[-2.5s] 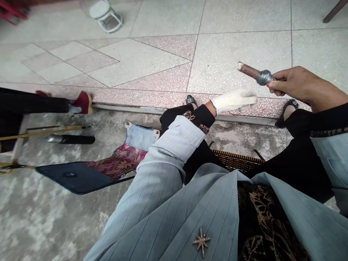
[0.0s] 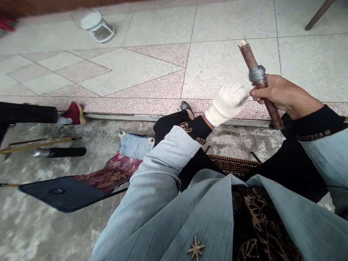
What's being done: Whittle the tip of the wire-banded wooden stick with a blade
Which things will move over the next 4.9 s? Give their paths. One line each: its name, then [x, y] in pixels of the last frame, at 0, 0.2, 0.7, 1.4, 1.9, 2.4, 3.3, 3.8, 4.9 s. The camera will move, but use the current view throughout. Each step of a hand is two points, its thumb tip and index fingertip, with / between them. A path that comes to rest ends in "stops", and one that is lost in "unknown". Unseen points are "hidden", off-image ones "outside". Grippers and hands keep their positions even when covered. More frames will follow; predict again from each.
wire-banded wooden stick: [261, 83] [260, 87] [256, 80] [261, 76] [260, 81] [263, 75] [262, 74] [261, 76] [259, 80]
left hand: [247, 98]/[245, 101] [248, 98]/[245, 102] [249, 93]/[249, 99] [258, 96]/[251, 105] [244, 91]/[241, 96] [250, 90]/[248, 95] [248, 89]/[246, 95] [253, 96]/[247, 98] [248, 92]/[245, 96]
right hand: [246, 99]/[253, 87] [245, 99]/[251, 88] [244, 96]/[250, 82] [241, 97]/[251, 84] [242, 93]/[253, 85] [245, 91]/[255, 81] [242, 89]/[254, 83] [244, 92]/[254, 82] [244, 91]/[248, 88]

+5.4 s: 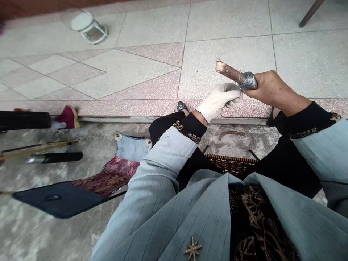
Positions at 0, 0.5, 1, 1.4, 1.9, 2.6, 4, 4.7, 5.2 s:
wire-banded wooden stick: [251, 82] [256, 85] [249, 83] [253, 83] [254, 78] [295, 52] [280, 63] [263, 77] [259, 114]
curved wooden branch: [232, 133] [232, 133] [232, 133] [232, 133] [232, 133] [232, 133] [226, 126] [227, 126] [225, 129]
left hand: [240, 93]/[239, 96] [235, 90]/[235, 93] [241, 94]/[240, 96] [237, 92]/[237, 93] [244, 85]/[242, 93] [228, 100]/[229, 105] [229, 88]/[231, 92] [240, 96]/[242, 100] [238, 103]/[241, 107]
right hand: [242, 93]/[251, 92] [242, 93]/[251, 90] [244, 95]/[249, 95] [242, 93]/[246, 92] [241, 90]/[246, 88] [273, 53]/[287, 68] [274, 73]/[278, 80] [254, 80]/[259, 85] [257, 122]/[259, 121]

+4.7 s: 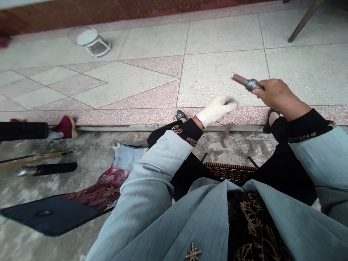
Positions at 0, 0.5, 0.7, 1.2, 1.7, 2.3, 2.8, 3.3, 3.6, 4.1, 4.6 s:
wire-banded wooden stick: [257, 88] [255, 122] [257, 125] [252, 135] [254, 132] [251, 129] [257, 133] [257, 134] [254, 133] [255, 106] [255, 95]
left hand: [236, 106]/[238, 110] [235, 112]/[237, 115] [234, 111]/[236, 114] [239, 112]/[242, 116] [239, 111]/[239, 116] [238, 108]/[237, 113] [238, 120]/[239, 119] [237, 124]/[240, 127] [244, 121]/[241, 122] [243, 113]/[240, 116] [237, 98]/[238, 104]
right hand: [249, 91]/[254, 95] [253, 130]/[255, 129] [256, 133]/[261, 132] [250, 142]/[262, 138] [255, 139]/[263, 138] [244, 135]/[259, 134] [250, 141]/[264, 137] [252, 142]/[265, 139] [248, 142]/[258, 140] [255, 98]/[255, 118] [252, 79]/[246, 98]

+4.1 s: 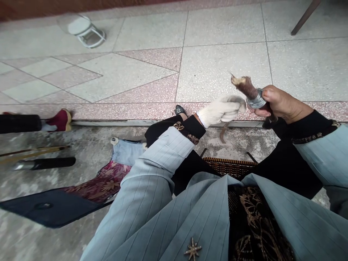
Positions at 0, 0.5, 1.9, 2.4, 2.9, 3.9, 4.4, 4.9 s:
wire-banded wooden stick: [258, 100] [258, 89] hidden [261, 93] [256, 78] [261, 94] [258, 76] [252, 119]
curved wooden branch: [223, 132] [223, 131] [220, 134] [219, 130] [215, 132] [213, 132] [215, 135] [221, 138]
left hand: [244, 108]/[241, 111] [239, 92]/[240, 99] [238, 113]/[238, 115] [235, 104]/[234, 107] [235, 111]/[234, 115] [235, 111]/[233, 116] [234, 103]/[234, 109] [233, 109]/[233, 111]
right hand: [258, 91]/[257, 113] [255, 72]/[248, 92] unknown

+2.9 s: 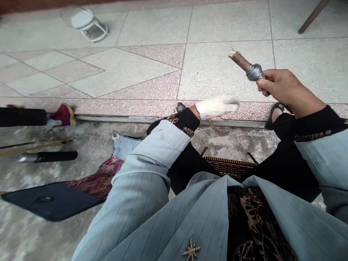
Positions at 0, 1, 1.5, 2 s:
wire-banded wooden stick: [260, 76] [265, 94] [264, 74] [255, 119]
curved wooden branch: [216, 130] [215, 131] [216, 134] [222, 137]
left hand: [238, 110]/[237, 114] [238, 110]/[236, 115] [237, 102]/[237, 108] [236, 108]/[236, 110]
right hand: [254, 85]/[257, 89] [251, 99]/[255, 100] [254, 82]/[261, 88] [252, 124]/[249, 123]

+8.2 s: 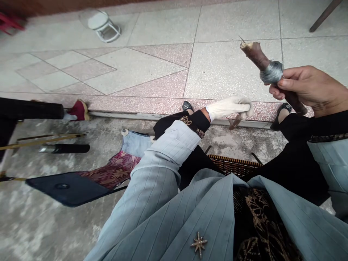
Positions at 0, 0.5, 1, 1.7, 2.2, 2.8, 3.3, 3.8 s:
wire-banded wooden stick: [276, 78] [273, 98] [270, 114] [280, 106] [261, 105] [253, 90] [244, 105] [234, 121]
curved wooden branch: [237, 121] [232, 128] [239, 127] [234, 130] [254, 131] [255, 117] [252, 123] [250, 129]
left hand: [258, 108]/[249, 116] [248, 125]/[244, 130] [253, 120]/[249, 122] [246, 127]/[246, 128] [250, 129]/[254, 127] [256, 105]/[255, 104] unknown

